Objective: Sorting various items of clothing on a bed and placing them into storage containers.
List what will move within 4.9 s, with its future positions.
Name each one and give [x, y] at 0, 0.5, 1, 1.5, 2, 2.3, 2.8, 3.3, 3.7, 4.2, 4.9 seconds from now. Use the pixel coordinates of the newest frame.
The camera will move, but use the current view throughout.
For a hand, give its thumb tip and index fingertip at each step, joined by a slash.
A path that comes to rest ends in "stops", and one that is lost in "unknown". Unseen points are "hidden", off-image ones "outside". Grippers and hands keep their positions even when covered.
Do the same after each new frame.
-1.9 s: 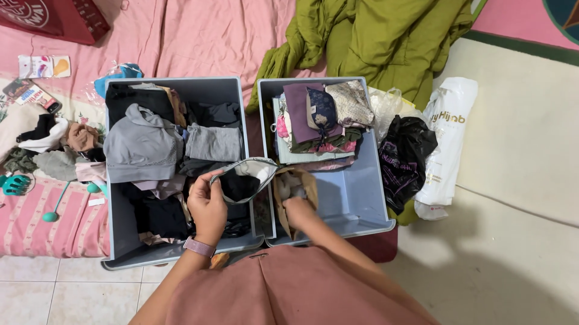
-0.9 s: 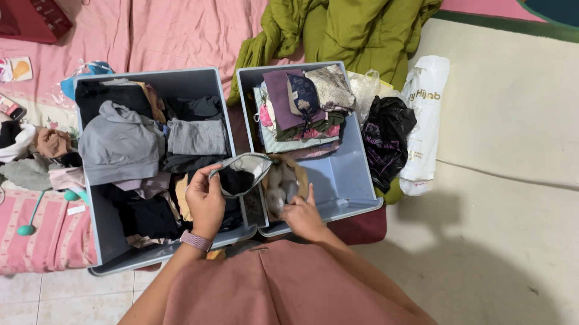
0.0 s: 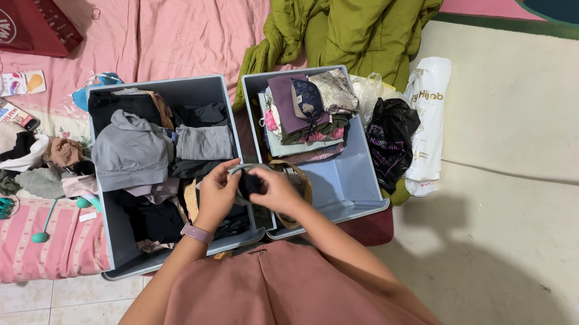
gray pouch with green zipper: [249, 181] [246, 177] [242, 182] [248, 183] [256, 199] [261, 193] [251, 193] [248, 189] [259, 185] [251, 179] [251, 183]
rolled black socks: [252, 184] [297, 186] [294, 181] [294, 181] [294, 181] hidden hidden hidden hidden hidden hidden
rolled dark green socks: hidden [242, 191] [242, 191] [248, 189] [255, 188] [292, 173] [287, 204] [287, 204] [287, 204] hidden hidden
rolled white socks: hidden hidden hidden hidden hidden [257, 207] [257, 207] [250, 207] [307, 185] [291, 209] [288, 213]
left hand: [239, 173]/[240, 161] [221, 168]/[220, 162] [217, 182]/[219, 169] [234, 187]/[248, 182] [247, 187]/[243, 169] [240, 184]/[242, 169] [234, 195]/[220, 169] [232, 202]/[220, 176] [239, 190]/[230, 164] [233, 186]/[219, 164] [235, 189]/[224, 165]
right hand: [252, 197]/[251, 175] [299, 194]/[305, 179] [275, 186]/[271, 179] [239, 210]/[233, 196] [254, 196]/[253, 180] [296, 169]/[298, 165] [285, 179]/[289, 180] [251, 215]/[249, 198] [310, 187]/[314, 176] [296, 205]/[288, 198] [282, 173]/[280, 173]

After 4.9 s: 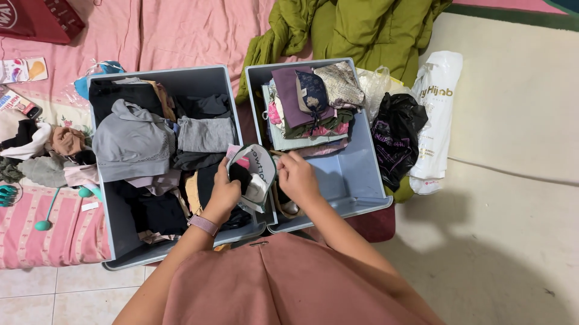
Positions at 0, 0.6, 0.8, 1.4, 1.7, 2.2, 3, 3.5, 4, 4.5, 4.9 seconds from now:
gray pouch with green zipper: [252, 176] [257, 175] [260, 175] [255, 172] [247, 187] [258, 181] [260, 168] [263, 176] [209, 208] outside outside
rolled black socks: [239, 175] [296, 167] [294, 188] hidden hidden hidden hidden hidden hidden hidden hidden
rolled white socks: [256, 189] [256, 189] [256, 189] [262, 179] [265, 175] hidden hidden [298, 182] stops
bright pink socks: [242, 163] [242, 163] [242, 163] [242, 163] [242, 163] [242, 163] [259, 186] [273, 191] [285, 194] [294, 197] [294, 197]
left hand: [236, 182]/[225, 157] [239, 178]/[232, 156] [245, 175]/[231, 157] [249, 176]/[233, 162] [238, 171]/[223, 161] [239, 167]/[236, 154] [247, 173]/[249, 154] [243, 170]/[240, 150] [200, 189]/[200, 171] [63, 310]/[16, 293] outside
right hand: [284, 167]/[282, 167] [290, 173]/[297, 153] [289, 197]/[300, 176] [259, 194]/[251, 178] [263, 183]/[264, 162] [286, 180]/[286, 175] [270, 192]/[268, 188] [283, 203]/[276, 197] [241, 197]/[247, 179] [95, 275]/[91, 265] [2, 310]/outside

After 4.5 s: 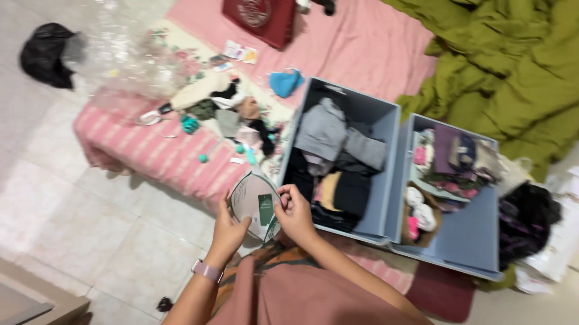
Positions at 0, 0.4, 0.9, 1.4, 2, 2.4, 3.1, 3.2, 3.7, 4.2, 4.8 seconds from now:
gray pouch with green zipper: [255, 206] [150, 194] [159, 91] [177, 83] [182, 39] [182, 39] [182, 39] [182, 39] [182, 39] [182, 39] hidden
pale pink and black socks: [248, 137] [248, 137] [246, 136] [255, 127] [222, 120] [219, 119] [210, 131] [208, 128] [201, 137] [201, 121] [187, 106]
light gray socks: [227, 122] [227, 122] [227, 122] [227, 122] [227, 122] [227, 122] [227, 122] [227, 122] [226, 117] [234, 100] [205, 107]
folded navy socks: hidden hidden hidden hidden hidden hidden hidden hidden hidden [234, 111] [227, 79]
left hand: [250, 216]/[228, 187] [153, 204]/[136, 193] [165, 129]/[168, 119] [189, 132]/[189, 115] [207, 101]/[211, 99] [196, 106]/[199, 95] [208, 120]/[212, 117] [205, 117]/[209, 114] [207, 136]/[203, 128] [203, 113]/[206, 113] [192, 98]/[191, 104]
right hand: [275, 203]/[278, 194] [205, 195]/[208, 182] [232, 142]/[232, 136] [266, 120]/[261, 117] [220, 111]/[227, 106] [234, 113]/[238, 105] [213, 132]/[210, 128] [231, 128]/[232, 124] [223, 125]/[227, 112] [252, 100]/[240, 99] [217, 107]/[230, 96]

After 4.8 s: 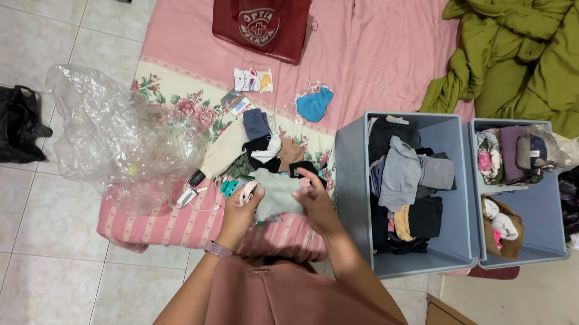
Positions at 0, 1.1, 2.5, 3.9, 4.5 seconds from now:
gray pouch with green zipper: hidden [261, 187] [289, 236] [261, 177] [264, 159]
pale pink and black socks: [247, 192] [258, 197] [259, 200] [234, 189] [243, 176]
light gray socks: [276, 194] [284, 171] [293, 203] [265, 178] hidden
black socks with white logo: [307, 172] [307, 172] hidden [303, 173] [318, 159]
left hand: [262, 192]/[260, 197] [257, 202]/[248, 173] [254, 211]/[260, 181] [233, 196]/[235, 176] [242, 183]/[246, 164]
right hand: [294, 195]/[299, 171] [287, 181]/[285, 166] [322, 219]/[313, 200] [315, 191]/[316, 183] [323, 161]/[324, 158]

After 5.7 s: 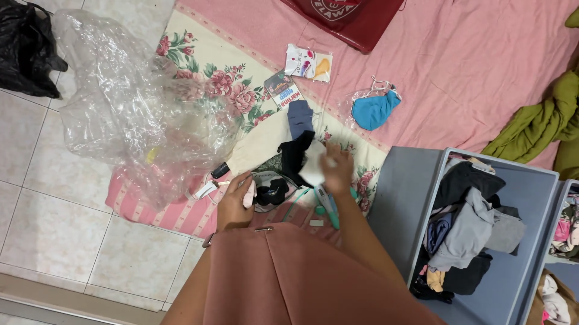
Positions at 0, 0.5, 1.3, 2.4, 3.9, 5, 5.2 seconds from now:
gray pouch with green zipper: [271, 192] [273, 193] [286, 245] [298, 322] outside [303, 287] [307, 299]
pale pink and black socks: [249, 194] [251, 197] [269, 243] [276, 306] [298, 313] [129, 257] [263, 289]
bunch of black and white socks: [300, 158] [324, 166] [322, 215] [344, 305] [342, 277] [357, 286] [358, 288]
left hand: [250, 201]/[252, 176] [252, 207]/[255, 180] [268, 252]/[277, 222] [281, 314]/[302, 287] [294, 318]/[312, 312] [146, 266]/[150, 247] [287, 316]/[256, 295]
right hand: [323, 154]/[326, 151] [316, 174]/[329, 163] [350, 216]/[346, 210] outside/[372, 316] [344, 304]/[341, 280] [333, 281]/[336, 256] [332, 280]/[337, 257]

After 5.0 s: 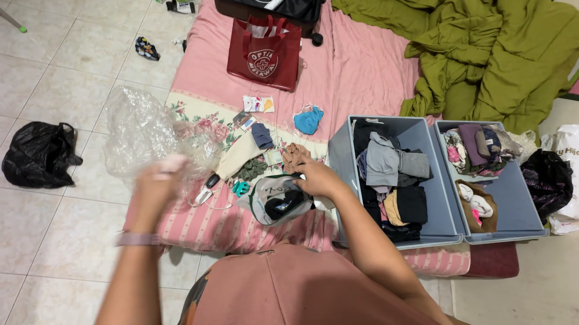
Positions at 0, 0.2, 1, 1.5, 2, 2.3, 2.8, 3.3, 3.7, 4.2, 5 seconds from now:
gray pouch with green zipper: [279, 200] [280, 197] [245, 209] [244, 187] [273, 176] [269, 185] [236, 157] [262, 130] [261, 137] [255, 151] [254, 213]
pale pink and black socks: [172, 164] [249, 186] [250, 189] [251, 191] [263, 193] [249, 185] [217, 162] [242, 139] [242, 145] [232, 155] [249, 210]
folded navy socks: [261, 135] [261, 135] [261, 135] [261, 135] [261, 135] [261, 135] [261, 135] [300, 127] [317, 109] [333, 102] [265, 232]
bunch of black and white socks: [317, 199] [318, 199] [245, 198] [262, 214] [277, 182] [265, 201] [256, 180] [256, 180] [256, 180] [256, 180] hidden
turquoise socks: [308, 120] [308, 120] [308, 120] [308, 120] [308, 120] [308, 120] [308, 120] [315, 115] [329, 111] [344, 93] [266, 209]
left hand: [181, 166]/[181, 163] [267, 198]/[247, 198] [248, 205]/[247, 210] [258, 192]/[258, 201] [271, 196]/[267, 202] [250, 190]/[246, 193] [226, 163]/[227, 168] [251, 141]/[253, 143] [250, 146]/[252, 148] [241, 160]/[243, 164] [259, 213]/[259, 219]
right hand: [294, 185]/[293, 174] [293, 183]/[293, 173] [279, 207]/[269, 195] [271, 208]/[259, 193] [274, 186]/[276, 166] [276, 190]/[269, 184] [270, 150]/[265, 147] [315, 133]/[321, 131] [323, 124]/[332, 122] [342, 111]/[344, 100] [258, 218]/[253, 218]

